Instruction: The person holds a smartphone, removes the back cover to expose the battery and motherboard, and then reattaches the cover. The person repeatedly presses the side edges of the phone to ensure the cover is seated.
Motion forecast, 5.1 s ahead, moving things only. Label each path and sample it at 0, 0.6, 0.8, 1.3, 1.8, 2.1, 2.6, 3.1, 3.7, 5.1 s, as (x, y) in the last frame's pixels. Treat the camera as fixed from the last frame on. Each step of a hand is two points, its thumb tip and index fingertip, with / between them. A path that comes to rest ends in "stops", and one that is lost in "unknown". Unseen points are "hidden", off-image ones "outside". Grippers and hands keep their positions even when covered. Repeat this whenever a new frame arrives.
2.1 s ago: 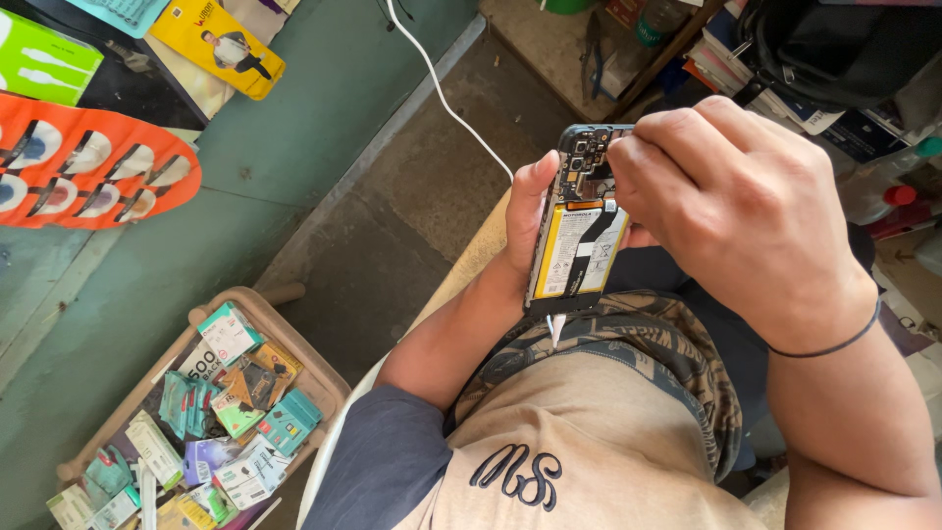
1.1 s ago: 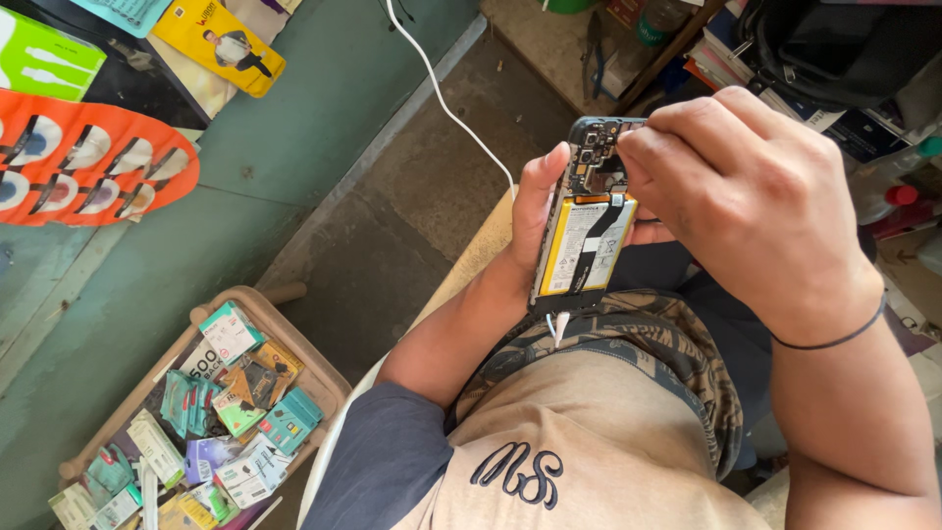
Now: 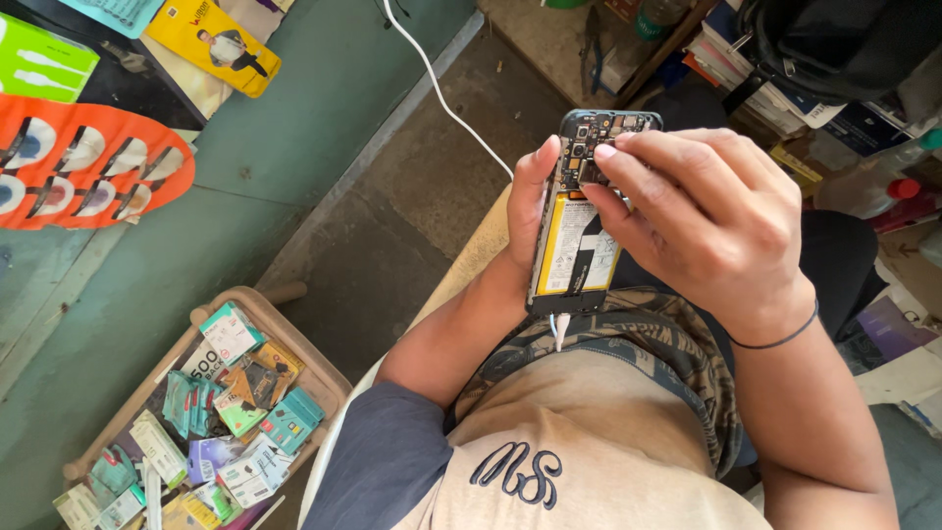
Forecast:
left hand: (545, 137)/(610, 155) (545, 131)/(620, 147) (543, 127)/(655, 150) (528, 128)/(704, 139) (528, 123)/(700, 140) (527, 124)/(701, 141) (525, 129)/(701, 140) (524, 124)/(703, 138) (525, 123)/(702, 136) (518, 124)/(690, 142)
right hand: (591, 177)/(604, 146) (641, 170)/(647, 169) (648, 188)/(631, 167) (583, 226)/(611, 146) (575, 226)/(606, 145) (575, 224)/(607, 144) (573, 227)/(605, 147) (571, 225)/(580, 152) (570, 224)/(580, 151) (613, 177)/(615, 160)

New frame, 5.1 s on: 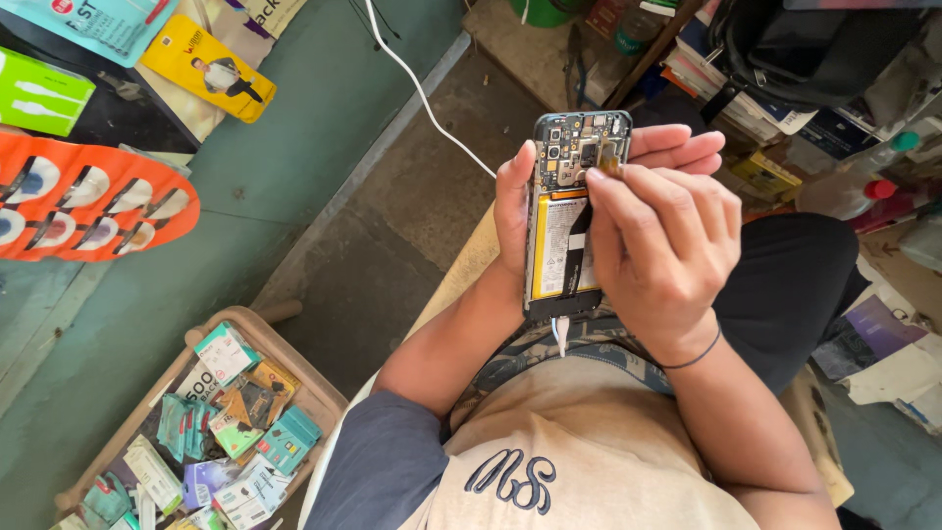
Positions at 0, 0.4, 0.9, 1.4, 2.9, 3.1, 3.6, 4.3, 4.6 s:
left hand: (503, 139)/(667, 150) (526, 140)/(662, 150) (523, 148)/(668, 150) (503, 133)/(672, 135) (509, 145)/(616, 148) (515, 154)/(617, 158) (524, 155)/(619, 160) (524, 145)/(632, 160) (520, 150)/(670, 167)
right hand: (596, 186)/(597, 170) (603, 175)/(603, 169) (586, 195)/(590, 167) (556, 217)/(577, 163) (613, 188)/(606, 157) (614, 183)/(612, 153) (616, 190)/(618, 158) (649, 188)/(654, 168) (675, 197)/(686, 174)

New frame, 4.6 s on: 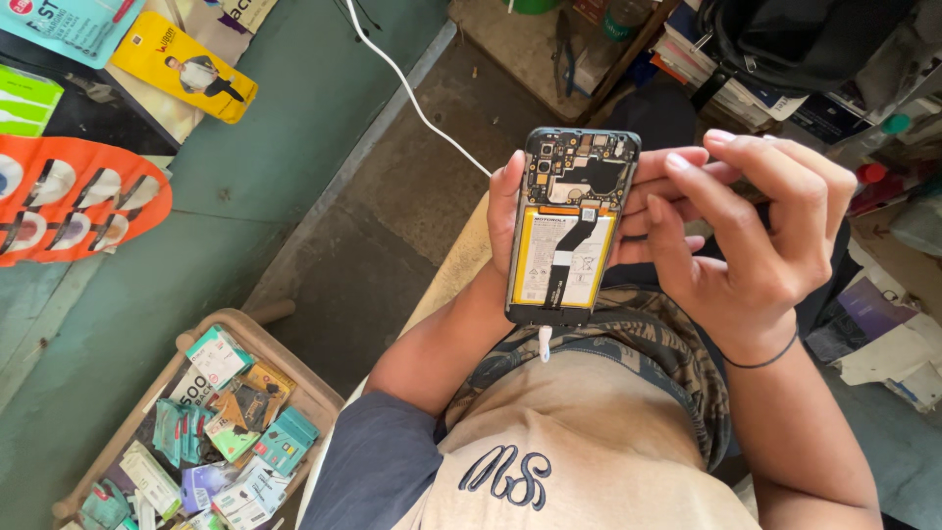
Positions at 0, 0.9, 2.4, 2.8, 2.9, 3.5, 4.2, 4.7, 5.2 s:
smartphone with its back cover off: (568, 227) (570, 233) (622, 206) (622, 205) (621, 205) (600, 193) (565, 187) (566, 184) (546, 167)
left hand: (509, 145)/(661, 158) (505, 163)/(634, 178) (626, 191)/(616, 171) (626, 188)/(613, 170) (628, 191)/(616, 166) (634, 168)/(609, 136) (578, 136)/(572, 122) (576, 131)/(569, 119) (580, 116)/(561, 98)
right hand: (666, 189)/(677, 167) (649, 203)/(665, 189) (633, 199)/(650, 190) (630, 201)/(643, 188) (627, 201)/(641, 190) (613, 184)/(622, 170) (585, 160)/(586, 149) (584, 156)/(591, 147) (567, 148)/(568, 133)

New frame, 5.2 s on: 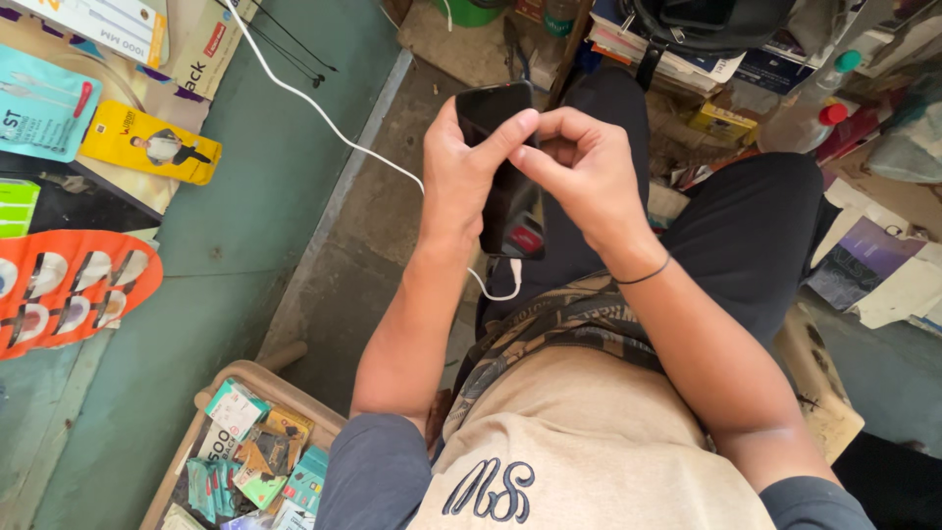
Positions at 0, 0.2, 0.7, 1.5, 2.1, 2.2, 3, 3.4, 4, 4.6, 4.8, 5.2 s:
smartphone with its back cover off: (505, 171) (494, 169) (492, 170) (497, 172) (497, 172) (497, 172) (500, 169) (502, 170) (510, 152) (520, 150) stops
left hand: (526, 117)/(506, 103) (505, 112)/(496, 100) (500, 113)/(493, 104) (506, 113)/(498, 103) (505, 114)/(498, 102) (505, 113)/(498, 103) (510, 110)/(500, 99) (512, 110)/(501, 99) (544, 92)/(510, 82) (561, 96)/(512, 88) stops
right hand: (521, 150)/(520, 135) (547, 136)/(524, 130) (539, 152)/(532, 149) (541, 151)/(537, 153) (541, 150)/(536, 153) (541, 150)/(536, 152) (545, 147)/(542, 147) (546, 149)/(544, 149) (552, 128)/(551, 135) (550, 120)/(539, 120) (552, 119)/(539, 119) (551, 118)/(545, 125)

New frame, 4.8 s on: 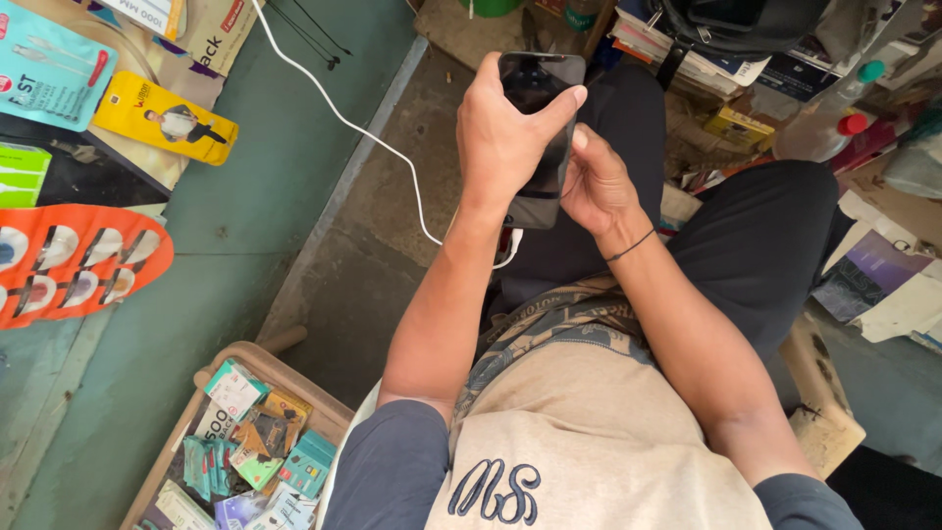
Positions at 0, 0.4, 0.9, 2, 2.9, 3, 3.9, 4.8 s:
right hand: (569, 114)/(556, 113) (569, 113)/(562, 119) (569, 114)/(561, 116) (570, 115)/(560, 118) (570, 114)/(560, 114) (570, 114)/(558, 114) (571, 129)/(564, 130) (570, 132)/(564, 131)

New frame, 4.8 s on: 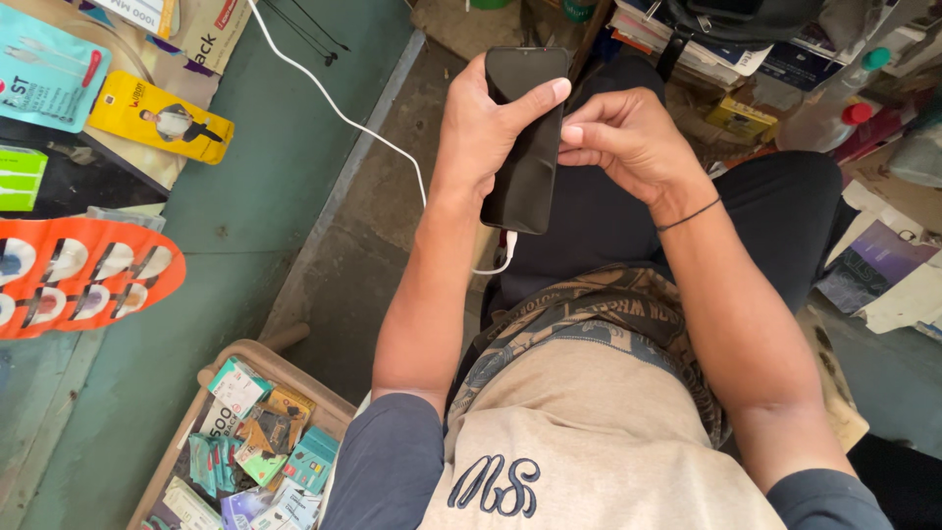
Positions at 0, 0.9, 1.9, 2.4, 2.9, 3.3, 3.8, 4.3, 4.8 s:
smartphone with its back cover off: (523, 141) (528, 147) (538, 155) stops
left hand: (559, 86)/(538, 69) (558, 89)/(547, 80) (563, 96)/(561, 91) (566, 94)/(563, 95) (559, 94)/(558, 89) stops
right hand: (569, 126)/(563, 125) (578, 133)/(571, 132) (580, 142)/(571, 143) (579, 144)/(571, 146) (579, 137)/(570, 144) (578, 132)/(569, 144) (575, 132)/(569, 143) (573, 145)/(567, 151) (576, 151)/(572, 145)

